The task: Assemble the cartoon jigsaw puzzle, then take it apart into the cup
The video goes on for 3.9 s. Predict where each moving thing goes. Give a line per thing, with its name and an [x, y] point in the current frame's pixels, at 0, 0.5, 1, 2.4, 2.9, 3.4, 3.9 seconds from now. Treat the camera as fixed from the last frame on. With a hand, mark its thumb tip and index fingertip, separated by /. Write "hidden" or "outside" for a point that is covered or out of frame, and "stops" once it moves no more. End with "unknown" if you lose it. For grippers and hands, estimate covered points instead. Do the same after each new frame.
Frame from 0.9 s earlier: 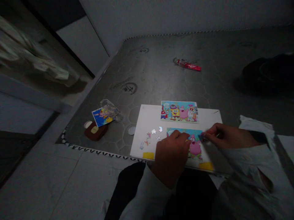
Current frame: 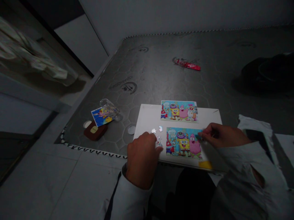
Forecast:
small pale jigsaw piece: [159, 144] [158, 144] [185, 144] [206, 145] stops
left hand: [159, 149]/[155, 143] [159, 149]/[156, 147] [186, 145]/[185, 145] [197, 149]/[202, 140] stops
right hand: [198, 131]/[206, 136] [198, 134]/[204, 137] [191, 142]/[191, 143] [209, 142]/[211, 147] [209, 142]/[210, 144] [210, 141]/[213, 145] [208, 139]/[212, 138]

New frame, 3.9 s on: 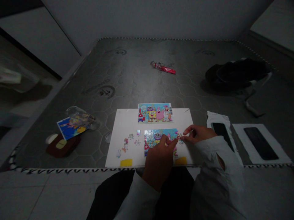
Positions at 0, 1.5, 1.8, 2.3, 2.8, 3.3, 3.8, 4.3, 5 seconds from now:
small white and orange jigsaw piece: [125, 149] [125, 149] hidden hidden hidden [122, 150] [132, 151] [166, 143] [179, 142]
left hand: [172, 148]/[177, 138] [120, 142]/[120, 139] [124, 144]/[124, 140] [124, 144]/[123, 141] [120, 149]/[118, 147] [122, 153]/[121, 151] [132, 150]/[130, 154] [164, 142]/[164, 145] [173, 147]/[173, 143]
right hand: [182, 137]/[185, 136] [180, 130]/[183, 132] [178, 130]/[181, 132] [178, 129]/[180, 132] [178, 129]/[181, 132] [177, 129]/[181, 132] [178, 130]/[180, 133] [172, 139]/[173, 141] [180, 140]/[183, 140]

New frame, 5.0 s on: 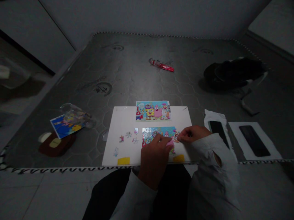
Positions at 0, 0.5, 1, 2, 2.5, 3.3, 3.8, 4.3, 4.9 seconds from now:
small blue and purple jigsaw piece: [136, 130] [136, 130] [136, 130] [136, 130] [136, 130] [138, 132] [137, 132] [165, 134] [179, 128]
left hand: [171, 145]/[171, 141] [171, 145]/[170, 141] [171, 145]/[171, 140] [176, 146]/[175, 142] [143, 151]/[143, 151] [137, 135]/[137, 131] [137, 133]/[137, 131] [161, 135]/[161, 130] [164, 143]/[170, 134]
right hand: [178, 137]/[180, 138] [179, 142]/[182, 143] [179, 144]/[181, 145] [178, 140]/[180, 144] [171, 138]/[176, 142] [181, 126]/[182, 129] [179, 125]/[180, 128] [167, 133]/[168, 134] [179, 128]/[181, 130]

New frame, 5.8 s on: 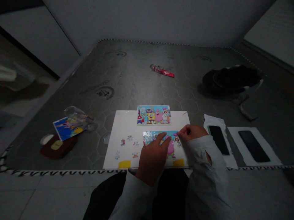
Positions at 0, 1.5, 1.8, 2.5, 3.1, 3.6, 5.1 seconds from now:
left hand: [166, 146]/[170, 138] [129, 181]/[134, 169] [147, 184]/[150, 166] [149, 182]/[152, 162] [140, 194]/[144, 176] [130, 202]/[133, 186] unknown
right hand: [180, 133]/[183, 135] [186, 198]/[184, 198] [181, 199]/[180, 199] [181, 210]/[179, 206] outside [200, 216]/[196, 207] [185, 184]/[182, 175]

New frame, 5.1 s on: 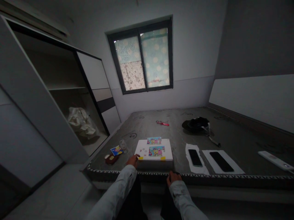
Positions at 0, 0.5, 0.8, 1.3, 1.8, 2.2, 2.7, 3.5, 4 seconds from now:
right hand: [170, 176]/[170, 174] [173, 173]/[173, 172] [173, 171]/[174, 171] [176, 169]/[177, 169] [179, 167]/[180, 169] [180, 169]/[182, 170] [179, 166]/[181, 168] stops

